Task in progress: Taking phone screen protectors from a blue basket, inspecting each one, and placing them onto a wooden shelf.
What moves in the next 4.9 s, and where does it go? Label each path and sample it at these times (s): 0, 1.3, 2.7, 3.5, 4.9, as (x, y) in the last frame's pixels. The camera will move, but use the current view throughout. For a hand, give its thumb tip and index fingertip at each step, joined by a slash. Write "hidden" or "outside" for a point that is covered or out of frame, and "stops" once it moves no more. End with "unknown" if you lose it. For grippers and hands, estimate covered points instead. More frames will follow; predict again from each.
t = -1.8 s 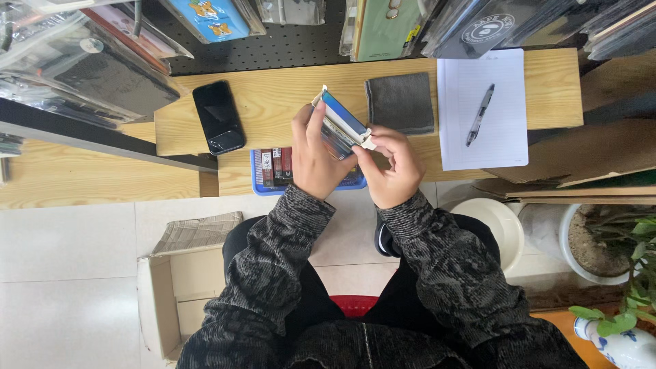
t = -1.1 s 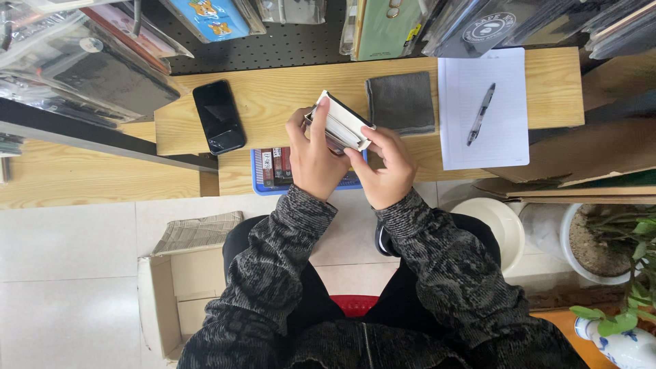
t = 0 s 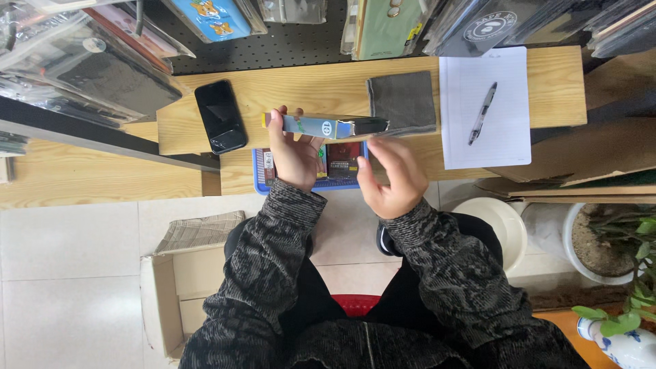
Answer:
blue printed cardboard box: (308, 126) (299, 109) (276, 111) stops
stack of sleeved screen protectors: (361, 126) (375, 118) (389, 119) (332, 119) (324, 109)
left hand: (275, 116)/(285, 113) (262, 115)/(247, 102) (277, 141)/(267, 160) (354, 138)/(316, 104) (356, 129)/(302, 100)
right hand: (360, 158)/(366, 146) (384, 112)/(389, 105) (408, 110)/(415, 103) (390, 118)/(388, 93) (363, 136)/(371, 112)

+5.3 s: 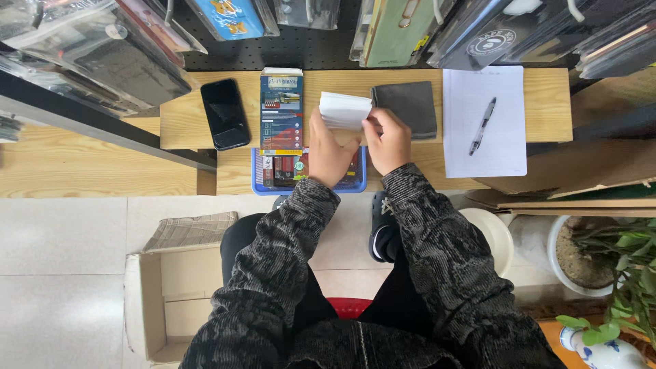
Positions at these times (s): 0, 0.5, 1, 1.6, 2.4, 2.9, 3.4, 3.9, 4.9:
tempered glass protector with printed backing: hidden hidden hidden hidden hidden hidden hidden (349, 120) (328, 151)
translucent white sleeve: hidden hidden hidden hidden hidden hidden hidden (349, 120) (328, 151)
left hand: (360, 144)/(323, 109) (342, 136)/(329, 123) (336, 128)/(325, 123) (352, 155)/(325, 123) (346, 161)/(323, 125) (345, 162)/(327, 126) (340, 158)/(325, 121) (341, 174)/(310, 124) (328, 146)/(331, 134)
right hand: (364, 125)/(365, 118) (355, 131)/(361, 126) (354, 131)/(356, 124) (351, 132)/(359, 118) (349, 141)/(363, 124) (342, 144)/(356, 131) (342, 142)/(356, 128) (362, 134)/(364, 136) (371, 170)/(376, 172)

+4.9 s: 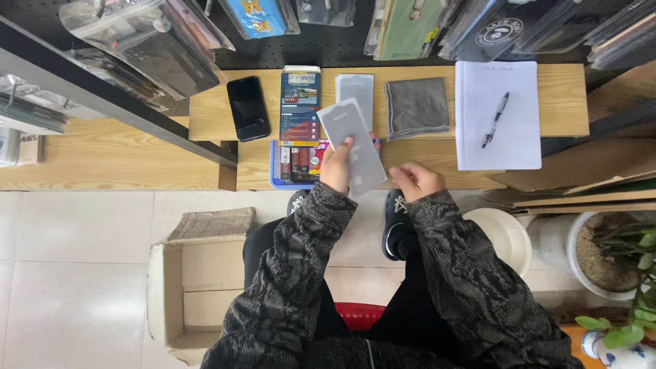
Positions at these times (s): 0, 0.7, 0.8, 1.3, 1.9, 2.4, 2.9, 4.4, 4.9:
tempered glass protector with printed backing: (352, 148) (356, 164) (360, 169) (354, 174) (355, 159) (362, 165) (395, 193) (363, 185) (367, 190)
translucent white sleeve: (352, 148) (356, 164) (360, 169) (353, 175) (357, 172) (361, 180) (390, 220) (340, 191) (345, 193)
left hand: (352, 142)/(356, 134) (328, 143)/(365, 131) (333, 151)/(367, 132) (323, 148)/(380, 143) (320, 146)/(389, 157) (326, 147)/(397, 164) (360, 184)/(429, 199) (331, 159)/(388, 170) (342, 169)/(370, 159)
right hand: (390, 171)/(394, 173) (355, 196)/(357, 215) (356, 201)/(364, 223) (354, 206)/(364, 228) (357, 199)/(357, 196) (411, 169)/(393, 158) (440, 161)/(395, 129) (419, 153)/(417, 184) (390, 192)/(393, 140)

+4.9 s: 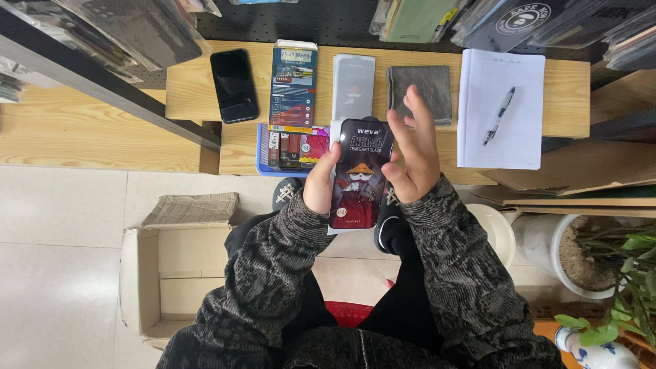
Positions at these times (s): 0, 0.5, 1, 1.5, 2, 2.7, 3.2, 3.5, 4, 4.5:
tempered glass protector with printed backing: (360, 173) (356, 169) (331, 157) (321, 148) (361, 176) (336, 150) (365, 177) (372, 185) (353, 167) (314, 141)
translucent white sleeve: (335, 176) (331, 173) (301, 162) (292, 155) (334, 174) (310, 160) (341, 172) (352, 166) (330, 168) (287, 143)
left hand: (332, 150)/(362, 138) (328, 143)/(361, 131) (301, 126)/(346, 119) (284, 119)/(344, 119) (334, 146)/(364, 140) (304, 123)/(361, 126) (346, 149)/(378, 146) (362, 164)/(391, 157) (327, 129)/(365, 124) (276, 119)/(333, 111)
right hand: (388, 177)/(391, 117) (373, 193)/(364, 136) (338, 232)/(320, 182) (331, 250)/(308, 210) (394, 203)/(360, 164) (332, 249)/(310, 213) (382, 205)/(359, 162) (402, 192)/(390, 135) (341, 214)/(335, 158) (319, 257)/(299, 211)

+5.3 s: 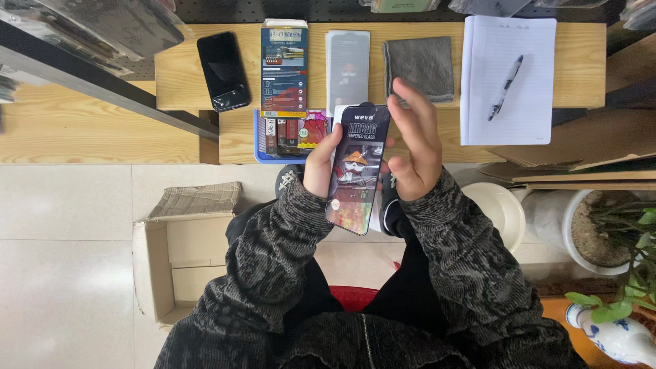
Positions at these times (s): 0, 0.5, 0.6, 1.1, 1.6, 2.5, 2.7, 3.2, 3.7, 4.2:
tempered glass protector with printed backing: (357, 167) (314, 131) (318, 133) (325, 133) (293, 121) (302, 120) (298, 118) (298, 118) (306, 123) (311, 128)
translucent white sleeve: (337, 159) (346, 155) (349, 156) (319, 130) (298, 126) (300, 131) (301, 132) (300, 131) (300, 135) (299, 140)
left hand: (336, 125)/(386, 143) (288, 107)/(327, 99) (290, 108)/(332, 103) (295, 112)/(334, 104) (253, 100)/(298, 71) (254, 103)/(270, 75) (248, 103)/(269, 74) (247, 104)/(268, 77) (263, 102)/(270, 77) (286, 98)/(290, 74)
right hand: (395, 167)/(391, 103) (367, 202)/(344, 147) (373, 191)/(355, 131) (364, 195)/(348, 131) (359, 204)/(333, 156) (340, 222)/(319, 178) (356, 208)/(337, 165) (361, 201)/(348, 154) (343, 223)/(328, 177) (342, 226)/(321, 187)

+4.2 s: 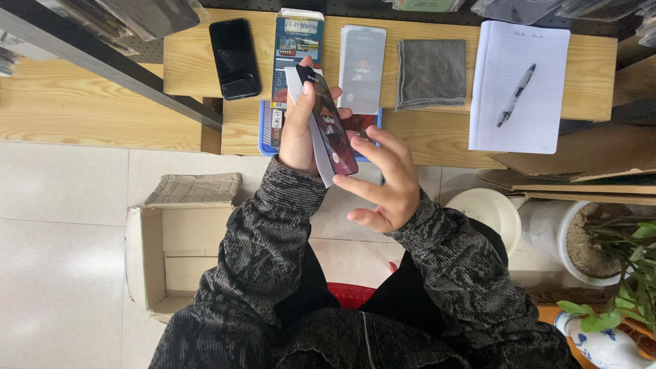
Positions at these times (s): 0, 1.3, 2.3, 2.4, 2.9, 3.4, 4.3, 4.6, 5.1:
tempered glass protector with printed backing: (327, 122) (369, 150) (381, 147) (384, 145) (377, 162) (382, 159) (415, 138) (414, 142) (433, 140)
translucent white sleeve: (315, 133) (353, 154) (362, 132) (360, 130) (370, 124) (355, 124) (370, 150) (372, 153) (360, 140)
left hand: (307, 90)/(310, 66) (373, 137)/(373, 84) (399, 152)/(366, 81) (388, 141)/(358, 77) (364, 142)/(373, 96) (373, 125)/(367, 103) (389, 133)/(388, 135) (391, 134)/(389, 139) (360, 128)/(361, 136)
right hand: (357, 223)/(336, 182) (389, 176)/(370, 138) (404, 124)/(399, 92) (411, 121)/(395, 91) (409, 113)/(378, 115) (411, 127)/(402, 120) (453, 117)/(440, 102) (454, 124)/(425, 76) (487, 116)/(451, 74)

